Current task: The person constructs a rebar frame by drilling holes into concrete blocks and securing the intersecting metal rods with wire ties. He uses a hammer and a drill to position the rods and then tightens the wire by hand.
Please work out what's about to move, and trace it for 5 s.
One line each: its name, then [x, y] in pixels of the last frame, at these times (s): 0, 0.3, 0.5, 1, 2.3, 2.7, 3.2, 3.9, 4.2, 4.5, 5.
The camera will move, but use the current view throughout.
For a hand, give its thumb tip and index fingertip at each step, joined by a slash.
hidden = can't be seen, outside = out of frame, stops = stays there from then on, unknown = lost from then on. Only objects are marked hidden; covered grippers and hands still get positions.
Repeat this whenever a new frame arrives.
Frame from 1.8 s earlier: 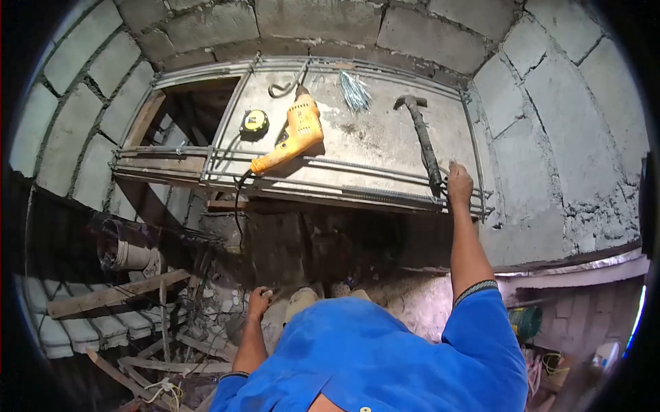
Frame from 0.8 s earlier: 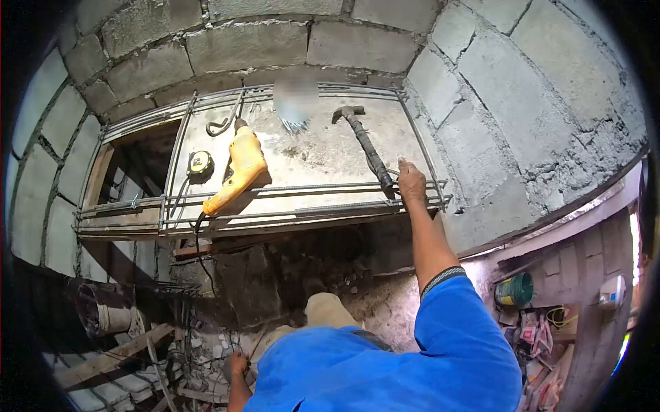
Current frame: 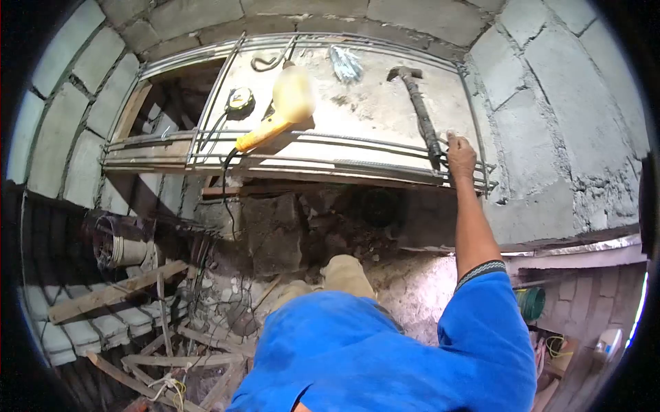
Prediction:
left hand: [260, 356]/[258, 354] [259, 341]/[256, 340] [258, 337]/[256, 337] [252, 328]/[251, 327] [173, 152]/[183, 154] [262, 255]/[265, 258] [292, 278]/[287, 274] [281, 317]/[267, 313] [303, 324]/[284, 323] [313, 330]/[298, 330] [310, 330]/[296, 331]
right hand: [450, 132]/[453, 144] [449, 133]/[453, 142] [450, 134]/[452, 142] [449, 133]/[451, 143] [450, 134]/[451, 145] [445, 133]/[449, 142] [446, 135]/[452, 137] [344, 259]/[346, 259] [332, 226]/[338, 225] [321, 207]/[327, 205] [323, 195]/[328, 193]

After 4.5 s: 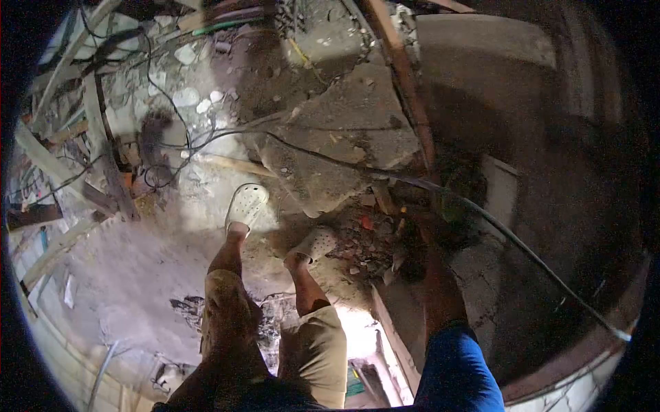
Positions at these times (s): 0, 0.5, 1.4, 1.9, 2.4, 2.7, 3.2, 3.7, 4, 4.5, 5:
long straight rebar rod: hidden hidden hidden [398, 350] outside outside [601, 360] [611, 316] [598, 344] [598, 350] [596, 350]
left hand: [248, 323]/[226, 297] [246, 327]/[225, 302] [239, 324]/[222, 301] [335, 352]/[362, 329] outside unknown
right hand: [423, 213]/[425, 218] [429, 194]/[430, 199] [429, 239]/[432, 242] outside outside outside [542, 396]/[545, 392] [550, 376]/[551, 374] [558, 377]/[559, 371] [553, 385]/[554, 383] [537, 390]/[534, 387]

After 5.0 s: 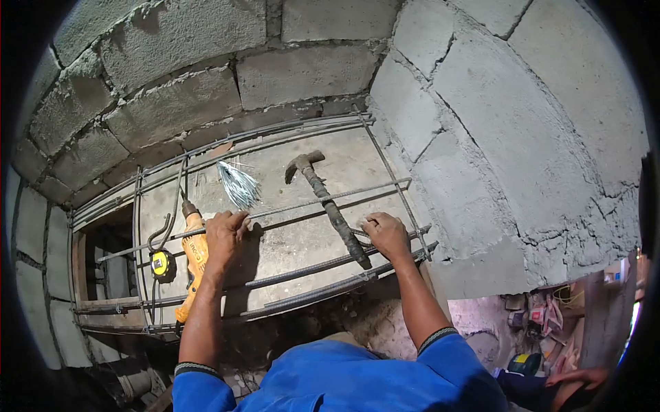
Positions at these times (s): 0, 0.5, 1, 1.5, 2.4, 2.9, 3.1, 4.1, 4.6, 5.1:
long straight rebar rod: [251, 216] [250, 205] [255, 208] [260, 237] [247, 221] [249, 196] [245, 192] stops
left hand: [247, 221]/[245, 215] [246, 207]/[243, 207] [246, 201]/[245, 198] [246, 224]/[248, 218] [242, 215]/[240, 209] [251, 202]/[247, 197] [255, 207]/[250, 194] [118, 285]/[109, 293] [138, 281]/[136, 291] [138, 280]/[139, 294]

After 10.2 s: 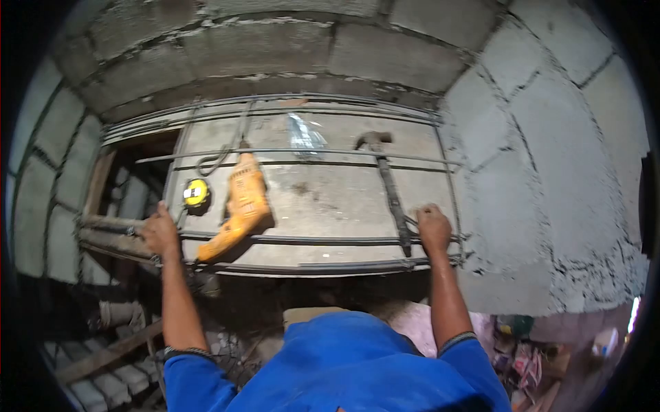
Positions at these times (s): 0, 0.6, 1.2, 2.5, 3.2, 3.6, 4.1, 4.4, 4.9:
claw hammer with dark handle: [391, 188] [391, 188] [391, 188] [391, 188] [387, 179] [389, 180] [376, 204] [365, 205] [340, 197]
long straight rebar rod: [299, 150] [299, 150] [299, 150] [299, 150] [299, 150] [307, 153] [269, 112] [255, 116] [269, 107]
metal tying hook with loop handle: [223, 156] [223, 156] [213, 148] [164, 218] [190, 155] stops
left hand: [161, 203]/[157, 218] [194, 172]/[190, 168] [191, 146]/[201, 151] [127, 243]/[140, 242] [242, 164]/[236, 149] [288, 148]/[285, 143] [221, 118]/[219, 113] [220, 124]/[218, 116] [263, 223]/[244, 171]
right hand: [421, 210]/[425, 211] [424, 210]/[429, 211] [422, 209]/[427, 210] [423, 209]/[427, 210] [388, 197]/[399, 189] [390, 196]/[399, 192] [386, 237]/[393, 232] [373, 236]/[382, 231] [332, 217]/[346, 208]

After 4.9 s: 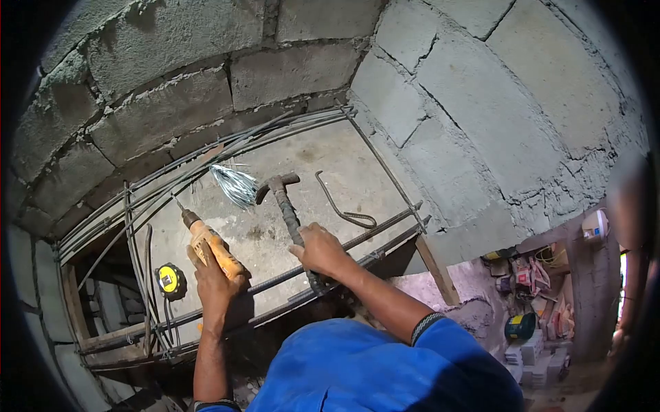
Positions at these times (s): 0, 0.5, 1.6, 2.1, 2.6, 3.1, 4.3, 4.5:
orange electric drill: [219, 255] [193, 271] [307, 183] [317, 175] [319, 173] [318, 174] [318, 188] [316, 186]
metal tying hook with loop handle: [337, 210] [337, 210] hidden [342, 206] [354, 200] [357, 216] [392, 228] [392, 228]
left hand: [239, 280]/[201, 243] [210, 311]/[174, 254] [309, 193]/[315, 194] [319, 184]/[324, 185] [318, 182]/[322, 183] [318, 186]/[322, 187] [280, 180]/[288, 199] [295, 188]/[299, 206]
right hand: [295, 249]/[304, 235] [290, 225]/[291, 219] [328, 156]/[319, 165] [336, 216]/[339, 207] [357, 199]/[358, 188] [356, 212]/[364, 208] [337, 163]/[333, 180] [336, 163]/[333, 180]

